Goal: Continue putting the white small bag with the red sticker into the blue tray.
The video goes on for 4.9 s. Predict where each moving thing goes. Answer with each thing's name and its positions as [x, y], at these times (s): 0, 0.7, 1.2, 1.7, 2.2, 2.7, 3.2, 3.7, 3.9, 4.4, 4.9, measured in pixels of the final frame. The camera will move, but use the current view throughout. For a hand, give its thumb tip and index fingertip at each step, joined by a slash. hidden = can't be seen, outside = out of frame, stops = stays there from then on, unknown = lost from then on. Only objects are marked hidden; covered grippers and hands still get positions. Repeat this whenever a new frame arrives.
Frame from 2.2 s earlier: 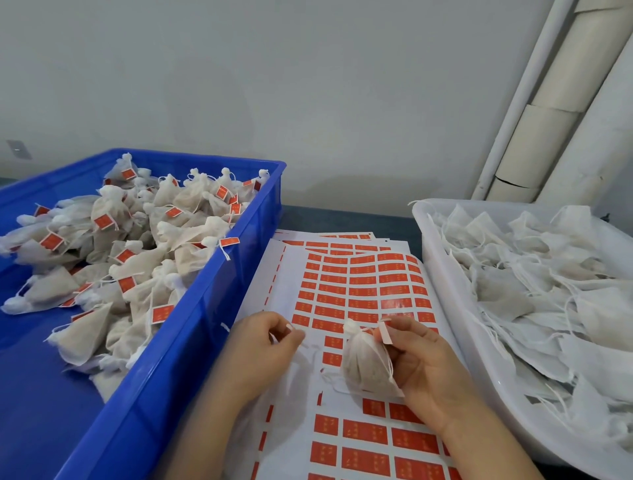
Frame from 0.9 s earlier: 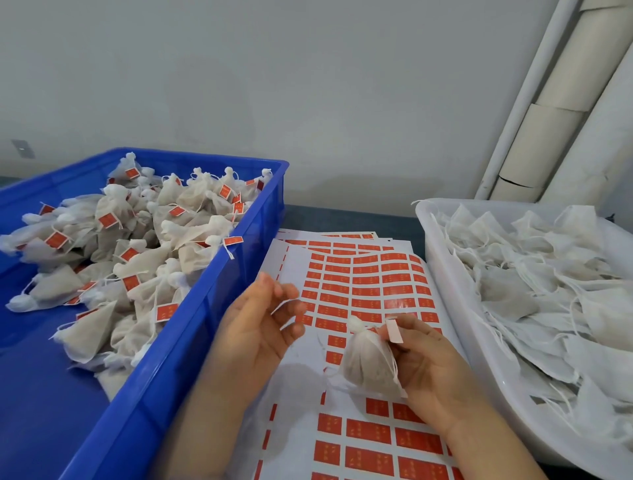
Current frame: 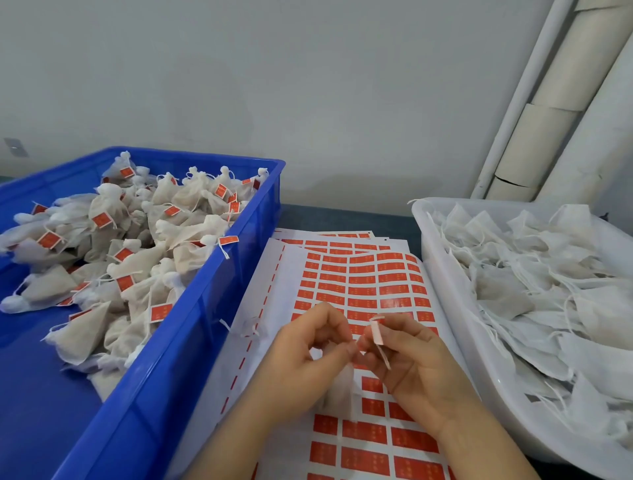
small white drawstring bag: [338, 394] [331, 395] [331, 405] [329, 410] [329, 411] [330, 410] [326, 404] stops
red sticker label: [376, 332] [362, 321] [357, 332] [356, 336] [354, 338] [354, 334] [349, 333] [344, 337] [343, 337] [343, 335] [336, 336]
left hand: [356, 339]/[355, 336] [348, 337]/[356, 326] [361, 361]/[366, 319] [362, 369]/[372, 321] [362, 369]/[373, 324] [356, 367]/[366, 322] [352, 340]/[342, 303] [343, 336]/[332, 312] [342, 342]/[336, 313] [343, 335]/[335, 309] [347, 341]/[350, 326]
right hand: [370, 331]/[362, 322] [373, 322]/[360, 314] [349, 334]/[350, 333] [347, 338]/[347, 339] [346, 337]/[348, 339] [348, 333]/[348, 326] [353, 338]/[349, 323] [355, 340]/[340, 332] [355, 339]/[339, 327] [357, 341]/[339, 333] [353, 345]/[338, 330]

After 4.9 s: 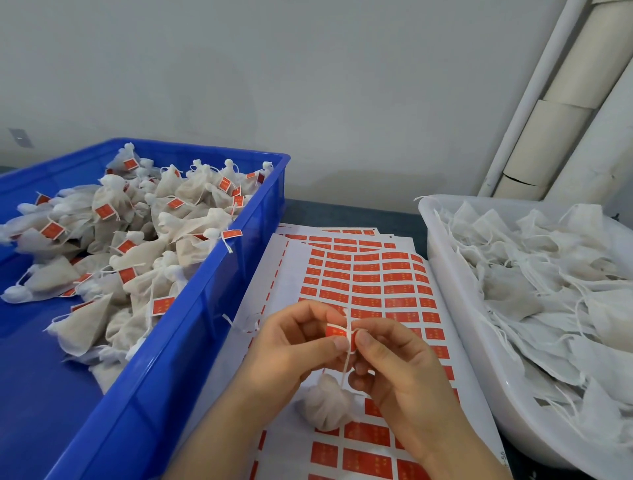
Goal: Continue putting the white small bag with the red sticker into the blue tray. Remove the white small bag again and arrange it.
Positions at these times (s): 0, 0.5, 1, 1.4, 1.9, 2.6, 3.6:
small white drawstring bag: [328, 404] [328, 403] [328, 404] [329, 404] [330, 403] [342, 385] [223, 190]
red sticker label: [340, 334] [342, 336] [344, 336] [344, 336] [352, 336] [371, 328] hidden
left hand: [351, 339]/[354, 324] [353, 346]/[356, 327] [355, 347]/[362, 323] [354, 346]/[352, 327] [348, 331]/[348, 324] [379, 375]/[377, 354] [294, 292]/[299, 290]
right hand: [357, 343]/[342, 328] [358, 343]/[340, 319] [353, 348]/[339, 322] [363, 344]/[345, 322] [356, 336]/[354, 332] [374, 326]/[370, 323] [235, 169]/[239, 170]

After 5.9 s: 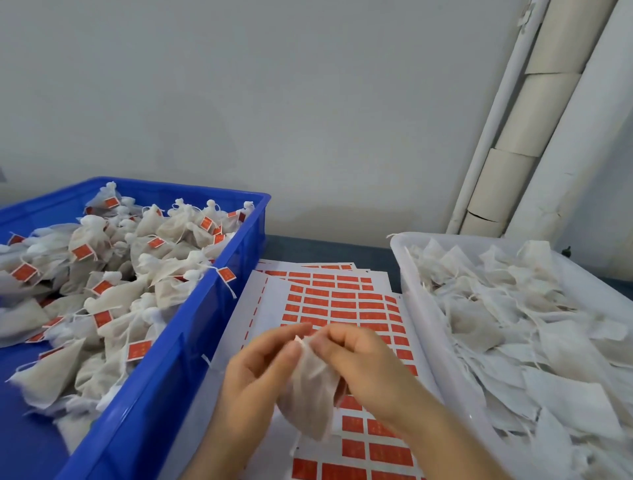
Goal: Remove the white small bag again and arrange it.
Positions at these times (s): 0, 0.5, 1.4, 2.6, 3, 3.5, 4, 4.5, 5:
small white drawstring bag: [310, 390] [300, 387] [300, 389] [307, 407] [308, 419] [301, 403] [306, 415] [313, 412] [302, 373]
left hand: [309, 319]/[324, 307] [285, 337]/[287, 334] [302, 347]/[303, 343] [310, 360]/[315, 372] [314, 360]/[323, 378] [303, 344]/[310, 352] [329, 370]/[327, 363] [311, 369]/[321, 376] [306, 371]/[305, 355]
right hand: [310, 325]/[298, 346] [302, 367]/[308, 355] [316, 364]/[313, 346] [355, 330]/[339, 342] [354, 329]/[335, 342] [368, 320]/[363, 318] [316, 349]/[310, 360] [323, 359]/[325, 379] [318, 371]/[315, 351]

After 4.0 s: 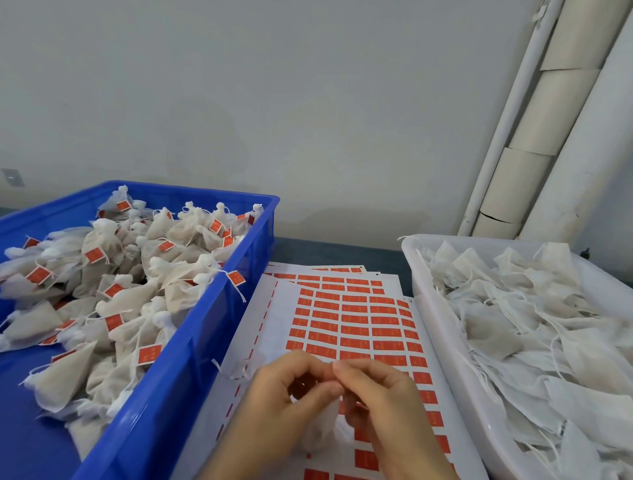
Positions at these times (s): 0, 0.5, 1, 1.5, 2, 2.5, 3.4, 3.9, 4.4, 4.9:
small white drawstring bag: [318, 424] [325, 420] [314, 380] [348, 412] [338, 393] [317, 396] [331, 415] [334, 427] [324, 413] [321, 416]
left hand: [341, 377]/[339, 369] [323, 375]/[334, 382] [318, 377]/[317, 361] [314, 395]/[318, 393] [314, 368]/[331, 357] [320, 365]/[329, 366] [320, 377]/[340, 380] [329, 377]/[350, 370] [322, 357]/[338, 370] [313, 357]/[318, 352]
right hand: [328, 355]/[322, 366] [336, 365]/[338, 387] [331, 378]/[327, 358] [328, 387]/[326, 395] [320, 380]/[320, 377] [317, 379]/[316, 359] [324, 379]/[330, 341] [327, 385]/[320, 341] [320, 374]/[341, 356] [318, 378]/[352, 358]

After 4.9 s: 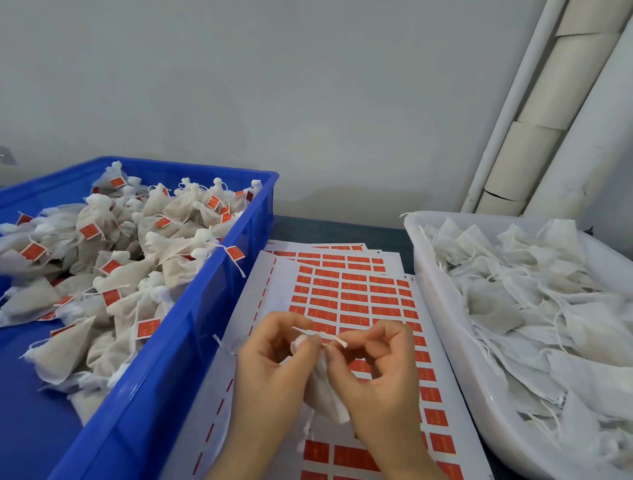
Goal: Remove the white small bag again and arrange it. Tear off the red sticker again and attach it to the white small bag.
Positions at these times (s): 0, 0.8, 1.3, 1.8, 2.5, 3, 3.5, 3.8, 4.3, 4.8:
small white drawstring bag: [322, 388] [323, 382] [317, 393] [324, 384] [329, 383] [332, 395] [320, 389] [319, 393] [303, 400] [261, 383]
left hand: [314, 331]/[319, 326] [315, 337]/[323, 331] [313, 342]/[302, 337] [317, 335]/[312, 325] [334, 360]/[334, 371] [340, 353]/[335, 367] [340, 359]/[337, 355] [334, 378]/[331, 381] [316, 350]/[321, 367] [255, 316]/[262, 322]
right hand: [319, 351]/[353, 332] [322, 348]/[330, 343] [311, 356]/[320, 346] [320, 352]/[319, 342] [335, 343]/[339, 343] [355, 326]/[350, 337] [357, 327]/[344, 339] [345, 330]/[340, 349] [342, 329]/[336, 335] [342, 342]/[334, 325]

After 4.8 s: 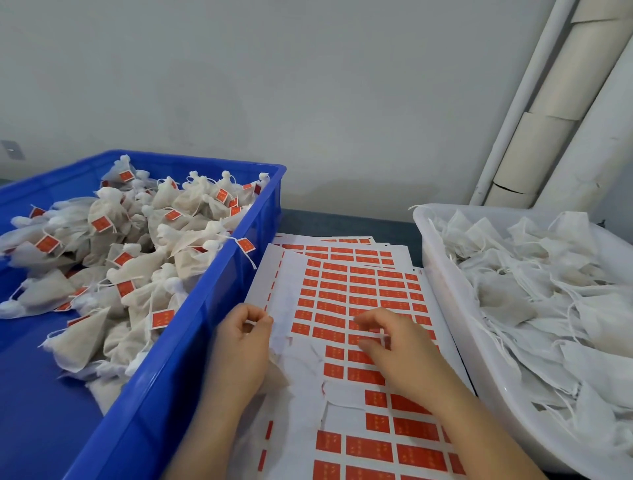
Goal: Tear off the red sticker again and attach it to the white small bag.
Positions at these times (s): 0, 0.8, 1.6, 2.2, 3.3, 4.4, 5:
small white drawstring bag: [273, 374] [276, 388] [292, 399] [303, 415] [297, 415] [304, 417] [305, 417]
left hand: [266, 308]/[273, 314] [284, 318]/[285, 324] [318, 327]/[306, 309] [346, 354]/[336, 360] [341, 353]/[344, 349] [338, 363]/[343, 361] [340, 362]/[346, 362]
right hand: [352, 334]/[344, 317] [333, 337]/[320, 350] [320, 337]/[322, 347] [331, 327]/[327, 336] [331, 367]/[337, 370] [353, 350]/[353, 359] [370, 351]/[361, 364]

